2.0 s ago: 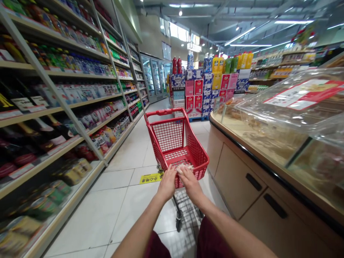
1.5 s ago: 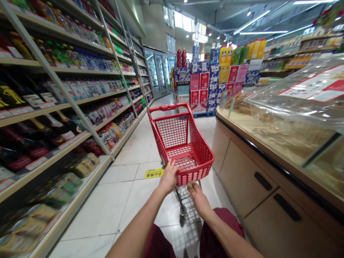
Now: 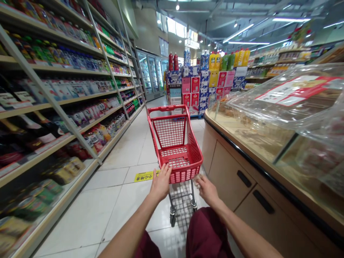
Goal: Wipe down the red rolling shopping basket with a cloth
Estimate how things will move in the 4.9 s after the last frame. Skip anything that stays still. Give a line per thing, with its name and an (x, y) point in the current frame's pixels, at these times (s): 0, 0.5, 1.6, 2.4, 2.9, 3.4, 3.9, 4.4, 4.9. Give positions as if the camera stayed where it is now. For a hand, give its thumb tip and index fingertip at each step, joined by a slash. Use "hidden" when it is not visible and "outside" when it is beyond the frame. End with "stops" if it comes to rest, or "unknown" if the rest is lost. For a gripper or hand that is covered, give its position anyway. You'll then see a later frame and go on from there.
cream patterned cloth: (197, 181) (199, 165) (175, 174) (176, 173) (192, 165) (190, 162) (187, 163) (176, 169) (187, 165)
right hand: (201, 181)/(194, 178) (202, 176)/(197, 170) (180, 184)/(173, 179) (185, 171)/(179, 164) (191, 168)/(188, 162) (192, 168)/(188, 158) (189, 170)/(183, 163) (185, 176)/(177, 168) (191, 173)/(183, 165)

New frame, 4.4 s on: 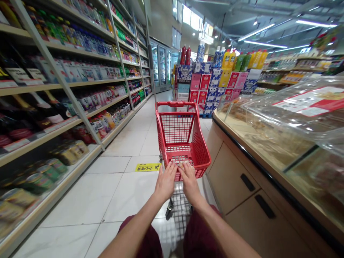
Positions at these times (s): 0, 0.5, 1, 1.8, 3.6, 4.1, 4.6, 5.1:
red rolling shopping basket: (181, 145) (181, 145) (181, 146) (182, 146) (184, 138) (184, 138) (184, 138) (181, 133)
cream patterned cloth: (184, 166) (195, 163) (206, 161) (194, 163) (194, 171) (188, 170) (196, 151) (199, 153)
left hand: (170, 180)/(177, 166) (171, 181)/(177, 166) (170, 182)/(177, 167) (170, 182)/(177, 167) (186, 174)/(184, 162) (176, 166)/(175, 166) (189, 151)/(188, 150) (180, 154)/(181, 155)
right hand: (192, 173)/(185, 164) (198, 171)/(191, 162) (202, 170)/(196, 161) (196, 170)/(192, 162) (198, 171)/(195, 166) (201, 160)/(197, 161) (203, 149)/(202, 145) (191, 156)/(186, 147)

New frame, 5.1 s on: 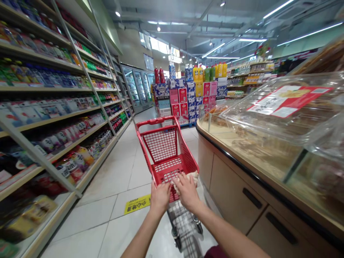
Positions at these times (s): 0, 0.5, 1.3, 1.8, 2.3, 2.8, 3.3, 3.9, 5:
red rolling shopping basket: (167, 160) (166, 169) (160, 179) (164, 178) (163, 186) (160, 195) (155, 195) (156, 193) (158, 192)
cream patterned cloth: (192, 178) (189, 194) (187, 205) (197, 211) (217, 187) (219, 186) (194, 181) (205, 184) (217, 185)
left hand: (170, 187)/(172, 187) (174, 202)/(175, 205) (182, 214)/(182, 212) (192, 208)/(183, 204) (175, 191)/(167, 193) (165, 199)/(163, 196) (161, 200)/(162, 201) (160, 203)/(159, 205) (162, 199)/(161, 197)
right hand: (184, 185)/(175, 176) (189, 201)/(179, 193) (193, 206)/(186, 198) (199, 214)/(196, 208) (222, 192)/(214, 182) (216, 190)/(208, 180) (196, 180)/(197, 181) (208, 191)/(199, 183) (217, 190)/(205, 180)

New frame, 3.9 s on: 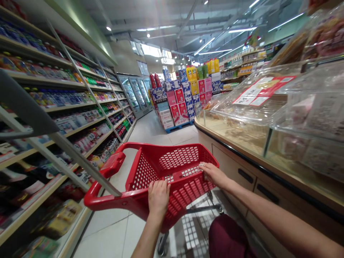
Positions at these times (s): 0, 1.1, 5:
cream patterned cloth: (203, 168) (212, 167) hidden

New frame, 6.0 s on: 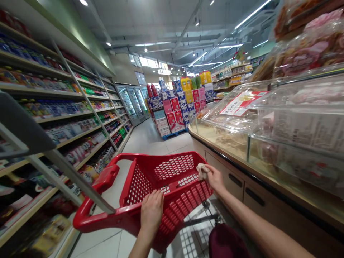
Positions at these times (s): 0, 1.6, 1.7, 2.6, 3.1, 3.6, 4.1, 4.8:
red rolling shopping basket: (156, 189) (157, 186) (158, 186) (160, 186) (159, 183) (161, 182) stops
cream patterned cloth: (202, 171) (189, 177) (208, 167) (198, 174) (192, 178) (192, 179) (190, 180) (212, 167)
left hand: (161, 195)/(164, 192) (162, 194)/(164, 192) (162, 194)/(164, 193) (164, 191)/(165, 191) (164, 191)/(165, 189) (165, 187)/(166, 186) stops
right hand: (207, 172)/(200, 167) (194, 178)/(191, 178) (203, 170)/(200, 172) unknown

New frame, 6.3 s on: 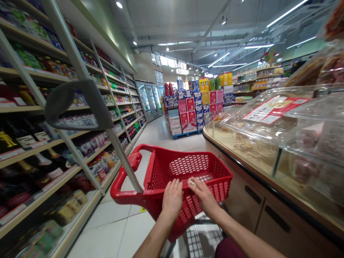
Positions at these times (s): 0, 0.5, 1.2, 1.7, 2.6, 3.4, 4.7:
cream patterned cloth: (191, 183) (169, 182) (151, 182) (173, 180) (187, 179) (166, 175) (139, 186)
left hand: (178, 189)/(181, 183) (141, 184)/(139, 178) (145, 188)/(143, 185) (146, 193)/(144, 184) (136, 196)/(141, 180) (143, 199)/(146, 184) (144, 196)/(147, 183)
right hand: (204, 189)/(193, 182) (175, 192)/(165, 183) (160, 191)/(150, 181) (182, 188)/(170, 180) (194, 186)/(183, 180) (175, 179)/(164, 175) (139, 188)/(131, 187)

